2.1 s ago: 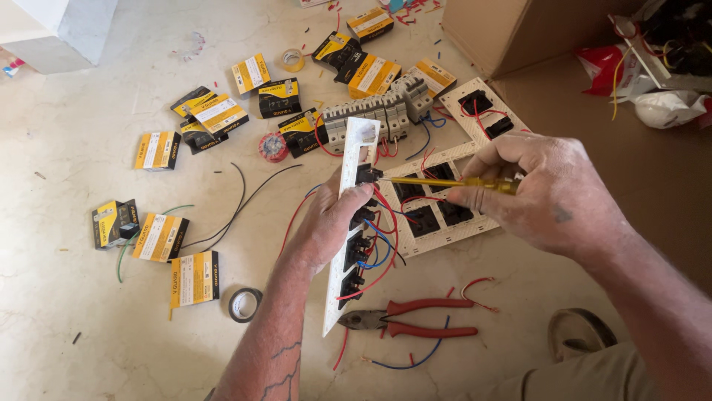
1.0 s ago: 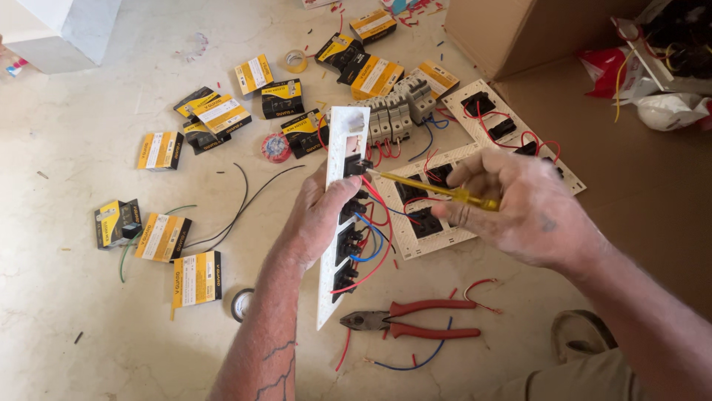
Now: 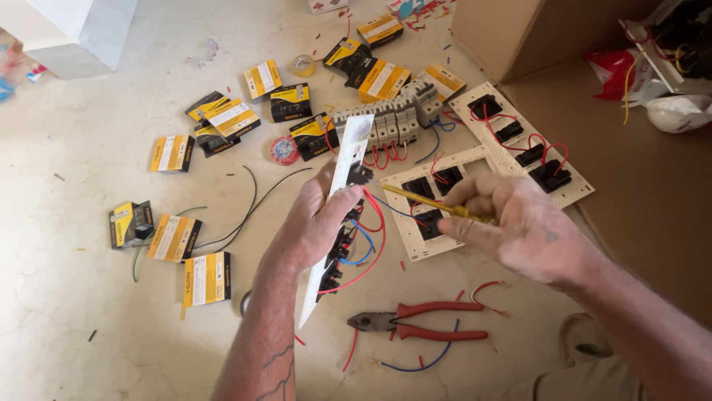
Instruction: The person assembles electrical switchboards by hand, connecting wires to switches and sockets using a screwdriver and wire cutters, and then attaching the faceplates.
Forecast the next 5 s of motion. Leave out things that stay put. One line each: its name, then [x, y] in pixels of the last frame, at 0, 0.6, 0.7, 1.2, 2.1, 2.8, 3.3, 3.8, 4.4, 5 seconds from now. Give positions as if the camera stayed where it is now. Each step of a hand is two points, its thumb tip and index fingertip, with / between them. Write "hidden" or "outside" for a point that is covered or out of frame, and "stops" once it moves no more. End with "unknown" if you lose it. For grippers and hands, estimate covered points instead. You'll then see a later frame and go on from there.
yellow screwdriver: [439, 205] [439, 206] [425, 197] [432, 208] [441, 199] [435, 206] [432, 212] [431, 202] [425, 215] [430, 219]
long white switchboard with three sockets and red and blue wires: [337, 221] [338, 218] [334, 216] [347, 229] [342, 230] [345, 232] [340, 233] [335, 233] [336, 235] [338, 241]
left hand: [353, 189]/[360, 165] [351, 187]/[360, 161] [347, 185]/[356, 156] [360, 189]/[369, 166] [357, 194]/[366, 174] [358, 192]/[367, 165] [364, 202]/[373, 176] [356, 199]/[368, 180] [352, 217]/[367, 179] [352, 218]/[369, 188]
right hand: [447, 213]/[452, 212] [443, 220]/[450, 210] [443, 216]/[451, 200] [445, 218]/[447, 216] [443, 210]/[448, 197] [435, 216]/[443, 200] [451, 219]/[459, 219] [442, 218]/[456, 205] [445, 221]/[447, 233] [440, 226]/[452, 227]

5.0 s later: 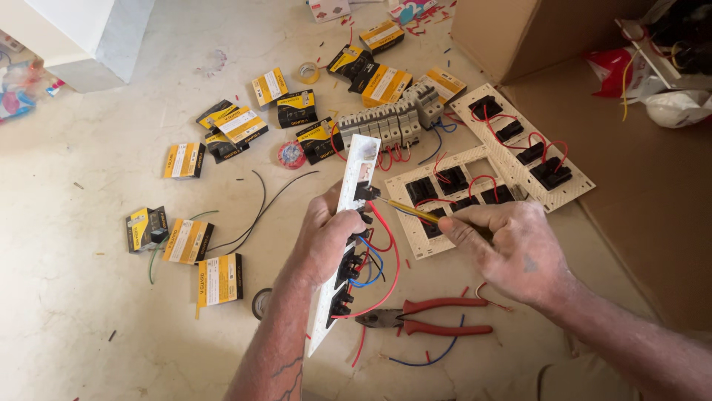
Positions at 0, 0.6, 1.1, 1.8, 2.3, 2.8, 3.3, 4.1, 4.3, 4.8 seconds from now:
yellow screwdriver: [432, 219] [432, 221] [523, 130] [452, 184] [424, 169] [433, 175] [449, 179] [458, 180] [453, 182] [417, 178]
long white switchboard with three sockets and red and blue wires: [344, 242] [354, 232] [384, 258] [363, 268] [373, 232] [379, 225] [381, 224] [382, 226] [382, 222] [351, 217]
left hand: [357, 220]/[373, 191] [344, 197]/[360, 161] [382, 219]/[403, 225] [382, 229]/[380, 233] [383, 205]/[367, 190] [365, 228]/[364, 222] [379, 248]/[370, 223] [419, 292]/[408, 246] [412, 268]/[410, 254] [381, 237]/[368, 181]
right hand: [442, 226]/[453, 226] [425, 241]/[426, 247] [492, 165]/[474, 169] [440, 204]/[455, 200] [430, 199]/[430, 206] [434, 199]/[437, 210] [444, 194]/[441, 202] [448, 194]/[453, 206] [440, 196]/[444, 206] [412, 198]/[412, 207]

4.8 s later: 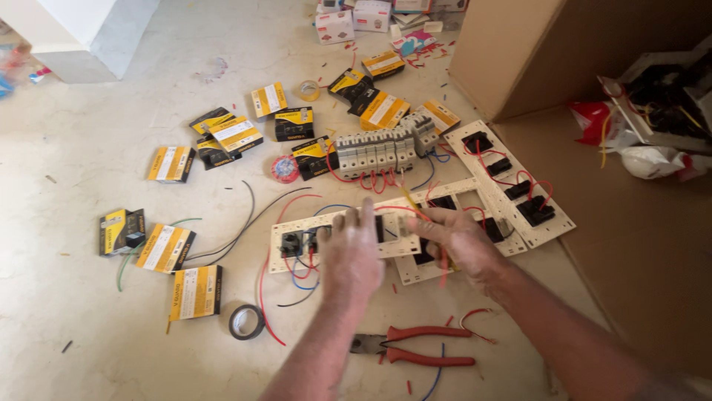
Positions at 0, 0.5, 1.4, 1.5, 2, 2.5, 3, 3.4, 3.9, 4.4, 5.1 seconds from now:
yellow screwdriver: [413, 204] [409, 229] [409, 233] [408, 232] [407, 232] [404, 232] [405, 233] [407, 236] [411, 236] [412, 240] [452, 221]
long white switchboard with three sockets and red and blue wires: [343, 236] [297, 235] [304, 243] [304, 241] [305, 241] [308, 239] [312, 232] stops
left hand: [371, 258]/[363, 201] [337, 245]/[344, 211] [361, 233]/[364, 231] [366, 232]/[368, 224] [367, 218]/[368, 207] [370, 214]/[371, 203] [372, 215]/[377, 204] [382, 236]/[373, 217] [352, 220]/[357, 209] [369, 220]/[361, 216] [387, 249]/[379, 240]
right hand: [407, 223]/[404, 231] [397, 241]/[402, 244] [397, 245]/[401, 244] [397, 245]/[401, 244] [396, 245]/[402, 241] [396, 246]/[405, 237] [397, 247]/[405, 240] [397, 248]/[406, 240] [400, 248]/[408, 240] [424, 259]/[410, 234] [448, 239]/[462, 215]

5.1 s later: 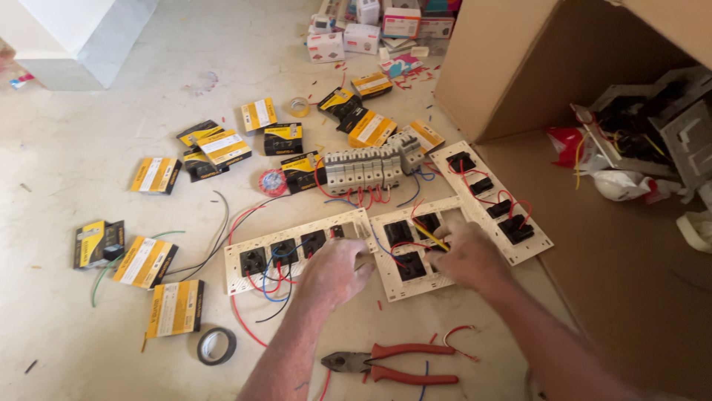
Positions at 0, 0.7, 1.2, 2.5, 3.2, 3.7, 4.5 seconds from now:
yellow screwdriver: [434, 239] [495, 199] hidden [406, 220] [443, 279] [407, 264] [352, 240]
long white switchboard with three sockets and red and blue wires: [300, 250] [279, 257] [280, 250] stops
long white switchboard with red wires: [492, 199] [483, 185] [474, 207] [436, 200] [436, 200] [436, 200] hidden
square white switchboard with yellow wires: [634, 131] [634, 131] [634, 131] [625, 137] [503, 217] [496, 210] [398, 203]
narrow white switchboard with fan regulator: hidden outside outside outside outside [706, 216] [449, 208]
left hand: [371, 266]/[364, 257] [325, 226]/[338, 209] [436, 251]/[417, 240] [422, 238]/[421, 237] [449, 235]/[451, 239] [454, 224]/[459, 232] [372, 222]/[371, 224]
right hand: [430, 257]/[444, 234] [476, 227]/[501, 200] [471, 235]/[504, 237] [595, 160]/[617, 141] [549, 177]/[555, 175] [683, 245]/outside [530, 215]/[529, 201]

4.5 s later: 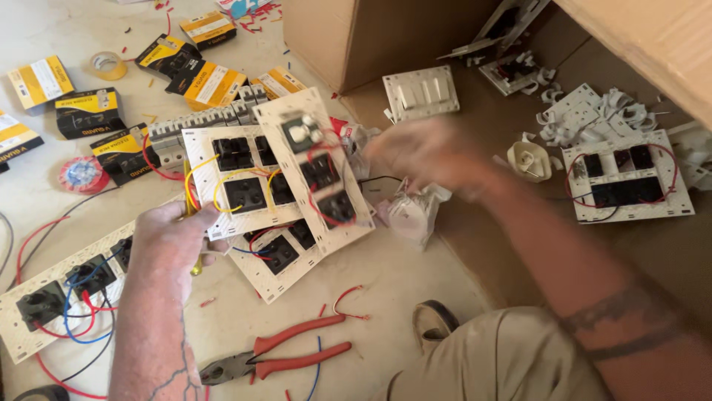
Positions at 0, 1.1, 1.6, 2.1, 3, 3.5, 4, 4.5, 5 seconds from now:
yellow screwdriver: [194, 234] [205, 136] [259, 147] [265, 139] [239, 161] [240, 151] [272, 165] [283, 162] [331, 184]
square white switchboard with yellow wires: [247, 176] [254, 153] stops
narrow white switchboard with fan regulator: [315, 169] [398, 258] stops
square white switchboard with two sockets and switches: [625, 178] [333, 171] [295, 260] stops
small white switchboard: [421, 92] [421, 92] [421, 92] [421, 92] [391, 96] [306, 142] [337, 176] [337, 176] [343, 177]
cream square ceiling rose: [528, 160] [528, 160] [528, 160] [528, 160] [528, 160] [270, 137] [286, 138] stops
crumpled white plastic packet: [412, 212] [412, 212] [412, 212] [412, 212] [412, 212] [412, 212] [424, 215] [455, 192] [475, 204]
left hand: [216, 206]/[219, 208] [240, 143]/[196, 155] [272, 172]/[249, 155] [267, 167]/[252, 156] [264, 181]/[232, 170] [273, 151]/[257, 171] [289, 199]/[270, 178] [301, 183]/[276, 189] [344, 220]/[304, 169]
right hand: [390, 166]/[392, 148] [347, 185]/[350, 149] [421, 69]/[441, 47] [455, 90]/[467, 44] [410, 70]/[411, 64] [292, 227]/[288, 203] [399, 205]/[399, 153] [457, 162]/[459, 143] [375, 212]/[382, 183]

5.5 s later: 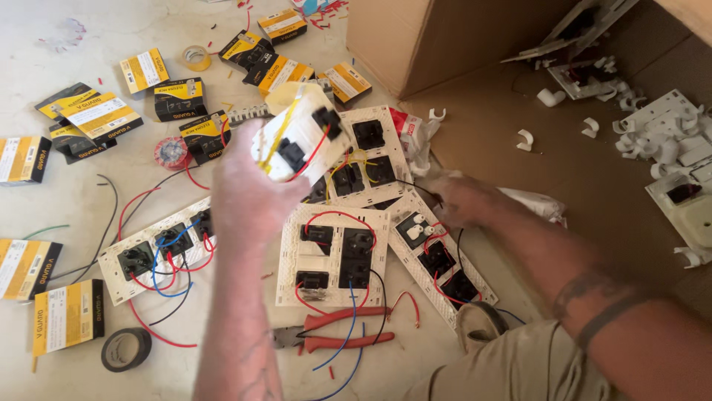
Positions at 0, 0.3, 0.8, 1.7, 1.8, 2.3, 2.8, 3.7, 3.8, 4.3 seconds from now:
yellow screwdriver: [276, 143] [261, 159] [258, 160] [186, 149] [177, 150] [219, 225] [252, 286] [217, 169] [226, 169] [246, 171]
narrow white switchboard with fan regulator: [438, 260] [438, 260] [435, 272] [405, 189] [398, 199] [387, 247] [325, 345] stops
square white switchboard with two sockets and switches: [334, 256] [334, 256] [334, 256] [334, 256] [334, 256] [328, 255] [327, 269] [309, 231] [312, 231] [320, 233]
small white switchboard: [303, 139] [302, 154] [303, 150] [289, 152] stops
cream square ceiling rose: [289, 98] [263, 87] stops
left hand: [307, 179]/[261, 124] [303, 193]/[245, 150] [305, 185]/[243, 165] [232, 178]/[189, 152] [218, 187]/[177, 159] [285, 255]/[268, 249] [286, 258]/[282, 266] [249, 210]/[251, 205] [266, 222]/[258, 207] [290, 240]/[255, 205]
right hand: [435, 211]/[418, 187] [492, 165]/[487, 155] [389, 264]/[419, 186] [382, 204]/[436, 102] [378, 214]/[422, 108] [367, 231]/[374, 160] [319, 342]/[309, 237] [325, 208]/[314, 195] [323, 210]/[317, 197] [326, 194]/[319, 198]

